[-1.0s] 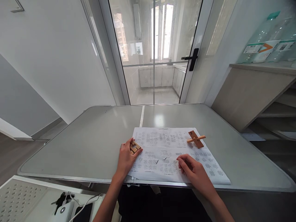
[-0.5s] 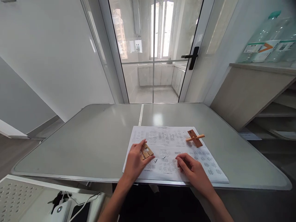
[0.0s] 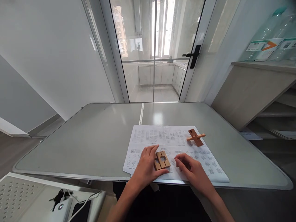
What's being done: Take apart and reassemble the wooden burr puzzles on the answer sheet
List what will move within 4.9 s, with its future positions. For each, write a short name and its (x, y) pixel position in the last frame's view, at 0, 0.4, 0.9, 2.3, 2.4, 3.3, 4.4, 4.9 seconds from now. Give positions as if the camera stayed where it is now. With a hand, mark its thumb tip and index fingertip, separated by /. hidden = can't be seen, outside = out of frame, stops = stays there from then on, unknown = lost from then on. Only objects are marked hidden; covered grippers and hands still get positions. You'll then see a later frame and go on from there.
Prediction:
light notched wooden puzzle piece: (157, 163) (155, 162) (151, 156) (148, 157) (148, 157) (147, 155) (158, 161) (155, 162)
light notched wooden puzzle piece: (166, 159) (166, 158) (169, 158) (171, 160) (171, 160) (171, 161) (153, 162) (150, 159)
left hand: (167, 172)/(162, 147) (161, 171)/(157, 153) (155, 163)/(153, 150) (151, 156)/(148, 156) (151, 156)/(149, 156) (150, 154)/(147, 155) (150, 159)/(155, 150) (148, 158)/(153, 148)
right hand: (176, 160)/(175, 163) (169, 169)/(165, 159) (171, 166)/(170, 164) (171, 167)/(170, 157) (171, 167)/(170, 156) (171, 167)/(171, 155) (154, 168)/(153, 153) (152, 167)/(152, 159)

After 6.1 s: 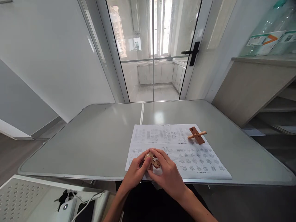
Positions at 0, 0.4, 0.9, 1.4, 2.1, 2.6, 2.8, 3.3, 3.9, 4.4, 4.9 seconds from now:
light notched wooden puzzle piece: (156, 163) (156, 163) (150, 159) (149, 162) (148, 159) (148, 159) (147, 161) (149, 162) (150, 164) (150, 166) (152, 169)
light notched wooden puzzle piece: (149, 158) (149, 157) (145, 155) (146, 154) (144, 151) (143, 154) (142, 154) (144, 158) (146, 160) (146, 161) (148, 164)
light notched wooden puzzle piece: hidden hidden (162, 160) (163, 158) (155, 156) (154, 158) (153, 157) (151, 155) (151, 156) (149, 158) (150, 162)
left hand: (151, 157)/(155, 149) (152, 157)/(155, 148) (143, 151)/(149, 146) (144, 150)/(146, 152) (144, 151)/(147, 148) (153, 164)/(148, 148) (154, 164)/(149, 148) (154, 165)/(152, 150) (155, 170)/(154, 150) (156, 173)/(154, 149) (158, 180)/(158, 156)
right hand: (152, 166)/(149, 150) (153, 165)/(149, 150) (162, 168)/(160, 152) (167, 163)/(163, 158) (158, 159)/(157, 152) (157, 163)/(152, 153) (155, 163)/(151, 155) (156, 161)/(153, 154) (158, 165)/(150, 158) (159, 165)/(149, 160) (160, 162)/(156, 161)

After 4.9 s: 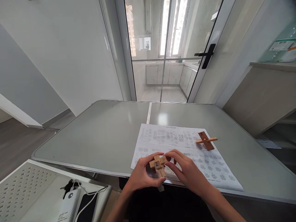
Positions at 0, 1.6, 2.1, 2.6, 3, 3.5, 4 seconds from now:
light notched wooden puzzle piece: (160, 168) (193, 143) (195, 140) stops
light notched wooden puzzle piece: (156, 162) (192, 141) stops
light notched wooden puzzle piece: (159, 161) (194, 142) (197, 142) stops
left hand: (164, 179)/(165, 156) (164, 169)/(163, 152) (164, 166)/(164, 156) (164, 163)/(164, 158) stops
right hand: (168, 162)/(163, 160) (193, 145)/(199, 149) (193, 143)/(192, 148) (183, 157)/(184, 164) stops

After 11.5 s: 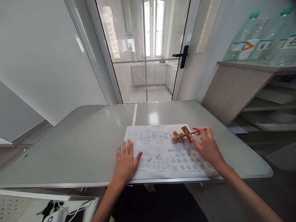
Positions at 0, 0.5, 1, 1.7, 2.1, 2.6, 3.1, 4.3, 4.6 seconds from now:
reddish-brown wooden cross puzzle with rod: (188, 134) (188, 134) (192, 136) (161, 156) (155, 160) (154, 160) (153, 164) (150, 163) (150, 163)
left hand: (140, 153)/(134, 141) (140, 153)/(133, 143) (140, 160)/(134, 147) (164, 174)/(157, 144) (160, 179)/(155, 150) (158, 177)/(153, 151) (157, 185)/(153, 153) (148, 181)/(153, 154) (148, 183)/(155, 156)
right hand: (191, 135)/(192, 130) (191, 133)/(191, 134) (197, 133)/(196, 136) (169, 153)/(168, 155) (162, 158)/(161, 161) (161, 159)/(159, 160) (163, 164)/(159, 165) (156, 166)/(149, 167) (157, 164)/(156, 167)

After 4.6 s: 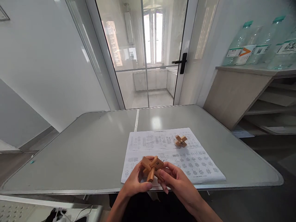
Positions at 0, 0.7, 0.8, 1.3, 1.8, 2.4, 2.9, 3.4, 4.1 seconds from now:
reddish-brown wooden cross puzzle with rod: (153, 168) (153, 170) (152, 169) (157, 163) (155, 169) (162, 173) (165, 178) (165, 174) (164, 165)
left hand: (151, 189)/(158, 162) (149, 192)/(159, 163) (151, 189)/(159, 162) (152, 185)/(156, 149) (159, 194)/(164, 156) (169, 190)/(168, 159) (171, 191)/(172, 162) (169, 181)/(171, 157) (166, 170)/(160, 157)
right hand: (160, 169)/(158, 173) (159, 171)/(162, 177) (159, 172)/(161, 177) (164, 165)/(164, 169) (162, 172)/(165, 178) (170, 168)/(176, 185) (171, 172)/(175, 188) (171, 172)/(167, 176) (167, 160)/(165, 155)

